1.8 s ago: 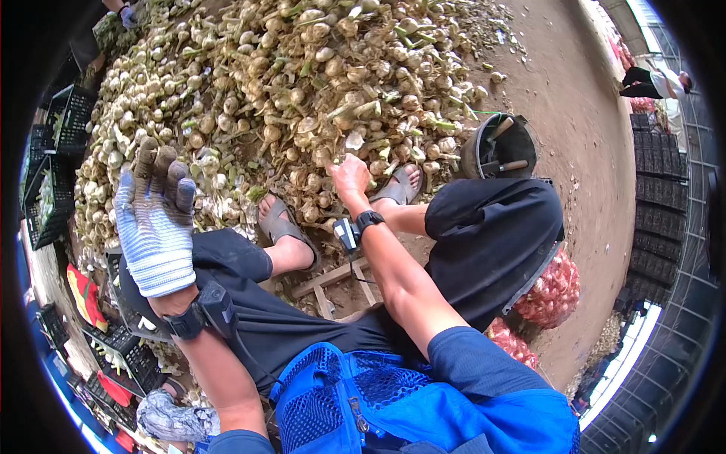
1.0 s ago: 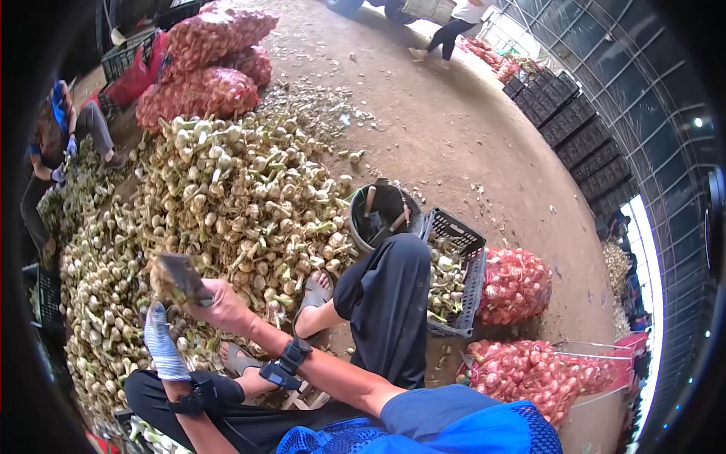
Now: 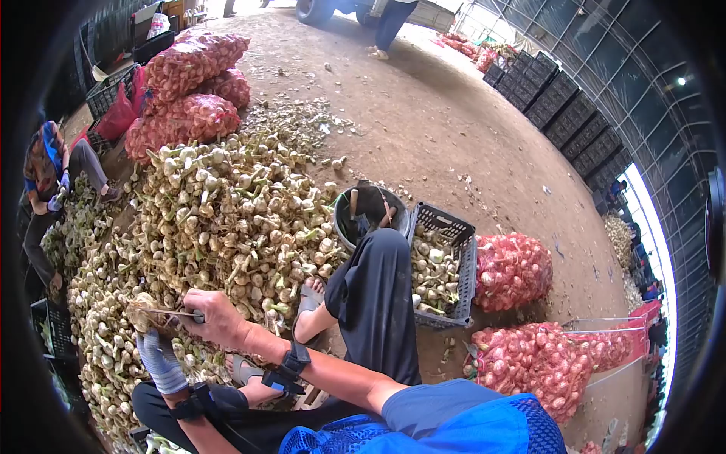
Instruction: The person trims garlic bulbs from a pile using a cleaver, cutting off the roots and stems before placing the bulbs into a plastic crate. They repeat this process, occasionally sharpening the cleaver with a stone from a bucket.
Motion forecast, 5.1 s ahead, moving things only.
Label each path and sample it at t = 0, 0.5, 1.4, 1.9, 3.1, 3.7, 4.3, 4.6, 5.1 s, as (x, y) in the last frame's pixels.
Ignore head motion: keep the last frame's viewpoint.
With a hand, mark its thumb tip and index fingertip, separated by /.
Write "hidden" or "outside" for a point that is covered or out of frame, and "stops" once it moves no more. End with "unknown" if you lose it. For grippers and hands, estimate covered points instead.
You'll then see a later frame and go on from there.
steel cleaver: (171, 312) (167, 314) (170, 325) (171, 325) (180, 321) (176, 336) (242, 286) (206, 285) (195, 269)
garlic bulb: (144, 311) (160, 311) (160, 317) (161, 316) (166, 313) (173, 319) (204, 327) (169, 310) (162, 329)
left hand: (144, 328)/(146, 313) (171, 320)/(154, 305) (174, 325)/(157, 313) (177, 323)/(162, 314) (183, 325)/(178, 318) (193, 327)/(172, 310) (218, 328)/(197, 309) (175, 321)/(168, 295) (172, 320)/(159, 310)
right hand: (187, 320)/(190, 312) (195, 317)/(199, 305) (196, 324)/(199, 312) (196, 323)/(200, 311) (205, 316)/(203, 311) (197, 326)/(199, 318) (240, 294)/(248, 295) (202, 306)/(202, 313) (192, 302)/(201, 309)

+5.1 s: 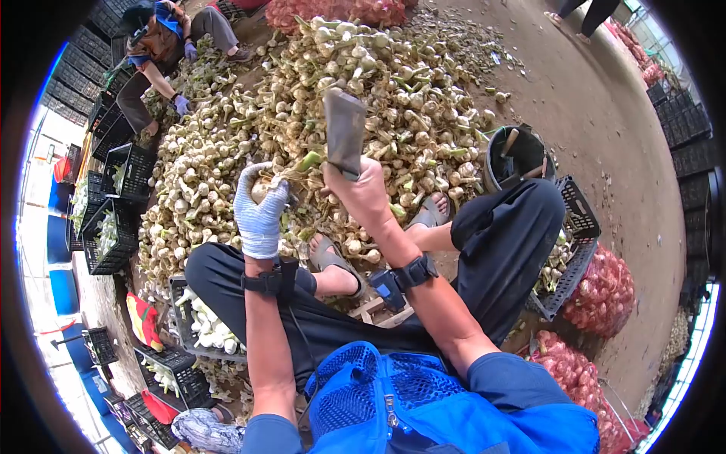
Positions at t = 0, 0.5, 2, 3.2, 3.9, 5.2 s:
steel cleaver: (344, 134) (365, 201) (362, 144) (278, 215) (377, 159) (366, 184)
garlic bulb: (269, 188) (175, 183) hidden hidden hidden hidden
garlic bulb: hidden hidden (329, 156) (274, 189) (319, 205) (158, 194)
left hand: (286, 182)/(274, 166) (148, 213)/(176, 169) (307, 182)/(296, 178) (295, 202)/(276, 176) (341, 215)/(321, 184) (130, 228)/(161, 174)
right hand: (323, 169)/(330, 181) (356, 216)/(360, 216) (349, 172)/(353, 173) (305, 205)/(310, 192) (371, 172)/(377, 172) (363, 208)/(370, 209)

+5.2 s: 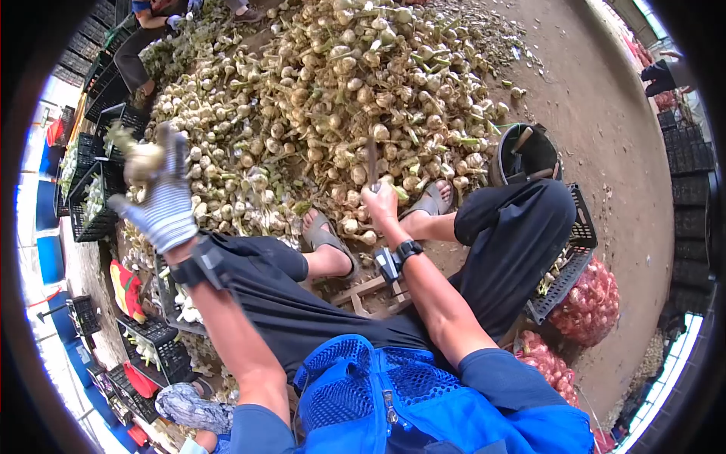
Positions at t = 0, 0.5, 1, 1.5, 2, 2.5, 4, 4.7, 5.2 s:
steel cleaver: (372, 163) (411, 142) (418, 144) (401, 108) (302, 167) (395, 129) (404, 155) (411, 155) (430, 129)
garlic bulb: hidden hidden hidden (378, 105) (305, 143) (309, 156) hidden hidden hidden
left hand: (112, 201)/(149, 139) (368, 140)/(362, 126) (374, 140)/(381, 127) (375, 117)/(384, 94) (327, 167)/(323, 152) (330, 170)/(318, 141) (285, 129)/(290, 128) (335, 165)/(332, 159) (358, 164)/(369, 143)
right hand: (366, 187)/(373, 190) (393, 155)/(393, 161) (401, 155)/(400, 162) (407, 129)/(419, 132) (331, 177)/(346, 164) (380, 149)/(384, 159) (385, 172)/(385, 178) (399, 166)/(395, 175) (409, 136)/(391, 151)

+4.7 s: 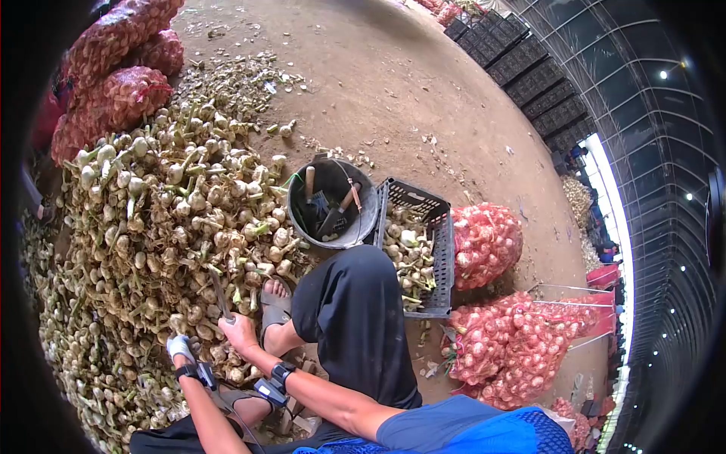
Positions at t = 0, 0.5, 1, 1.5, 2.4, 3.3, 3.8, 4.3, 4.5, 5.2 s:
steel cleaver: (221, 297) (201, 300) (170, 356) (165, 422) (173, 418) (178, 327) (169, 334) (160, 383) (204, 363) (225, 284)
garlic bulb: hidden (189, 338) (151, 376) (151, 395) (156, 388) (180, 410) (160, 419) (156, 415) (157, 416) hidden
left hand: (183, 336)/(178, 330) (188, 356)/(180, 329) (169, 387)/(139, 360) (177, 404)/(146, 380) (184, 395)/(164, 380) (204, 415)/(171, 388) (171, 413)/(144, 401) (159, 406)/(152, 397) (153, 414)/(147, 394) (190, 332)/(186, 332)
right hand: (219, 318)/(224, 324) (191, 327)/(193, 342) (173, 374)/(169, 358) (186, 406)/(182, 396) (192, 400)/(188, 391) (192, 351)/(197, 353) (172, 376)/(178, 374) (176, 390)/(181, 384) (210, 373)/(214, 365) (220, 310)/(221, 315)

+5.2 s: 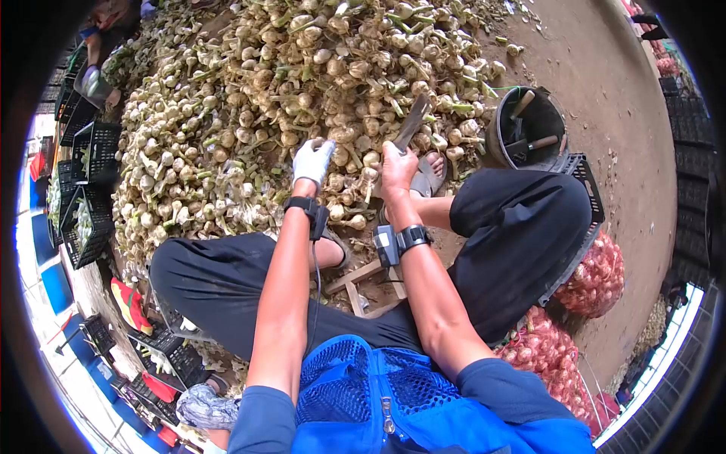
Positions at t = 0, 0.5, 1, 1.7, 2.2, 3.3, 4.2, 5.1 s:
steel cleaver: (412, 123) (411, 124) (320, 130) (271, 204) (324, 133) (319, 159) (601, 173) (541, 164)
garlic bulb: hidden (342, 132) (302, 109) (259, 185) (254, 179) (163, 153) hidden hidden
left hand: (332, 144)/(325, 143) (357, 134)/(326, 131) (329, 142)/(317, 112) (292, 212)/(277, 188) (276, 201)/(262, 143) (139, 158)/(163, 139) (150, 153)/(154, 134) (168, 138)/(173, 120)
right hand: (389, 141)/(385, 147) (390, 139)/(386, 146) (343, 148)/(360, 141) (295, 200)/(308, 192) (304, 167)/(303, 175) (338, 195)/(344, 191) (598, 197)/(598, 190) (552, 160)/(553, 162)

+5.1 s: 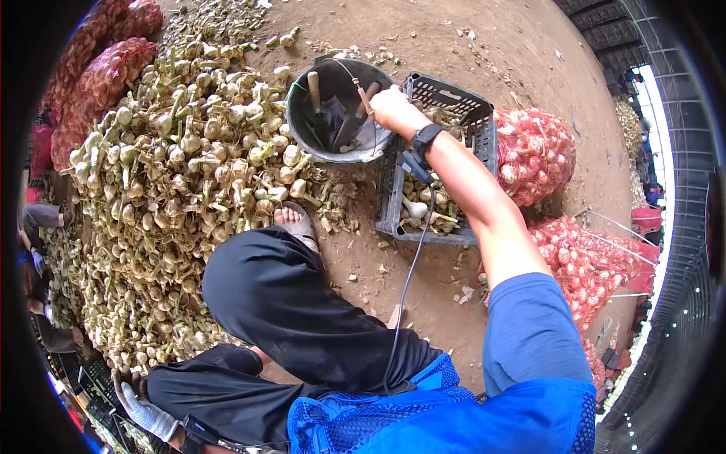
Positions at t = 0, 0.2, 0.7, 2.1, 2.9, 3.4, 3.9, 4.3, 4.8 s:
cleaver with pale wooden handle: (316, 108) (316, 108) (316, 108) (357, 109) (361, 122) (361, 122) (368, 121) (351, 121) (385, 95)
left hand: (121, 384)/(115, 369) (123, 387)/(116, 372) (121, 387)/(116, 372) (120, 379)/(115, 366) (113, 353)/(111, 339) (130, 371)/(127, 360) (134, 375)/(131, 365) (135, 375)/(133, 366) (135, 383)/(130, 373)
right hand: (379, 114)/(384, 113) (374, 116)/(378, 111) (342, 84)/(347, 87) (382, 85)/(383, 82) (378, 100)/(377, 98) (367, 101)/(371, 96) (363, 101)/(367, 102) (362, 105)/(365, 98) (407, 91)/(419, 89)

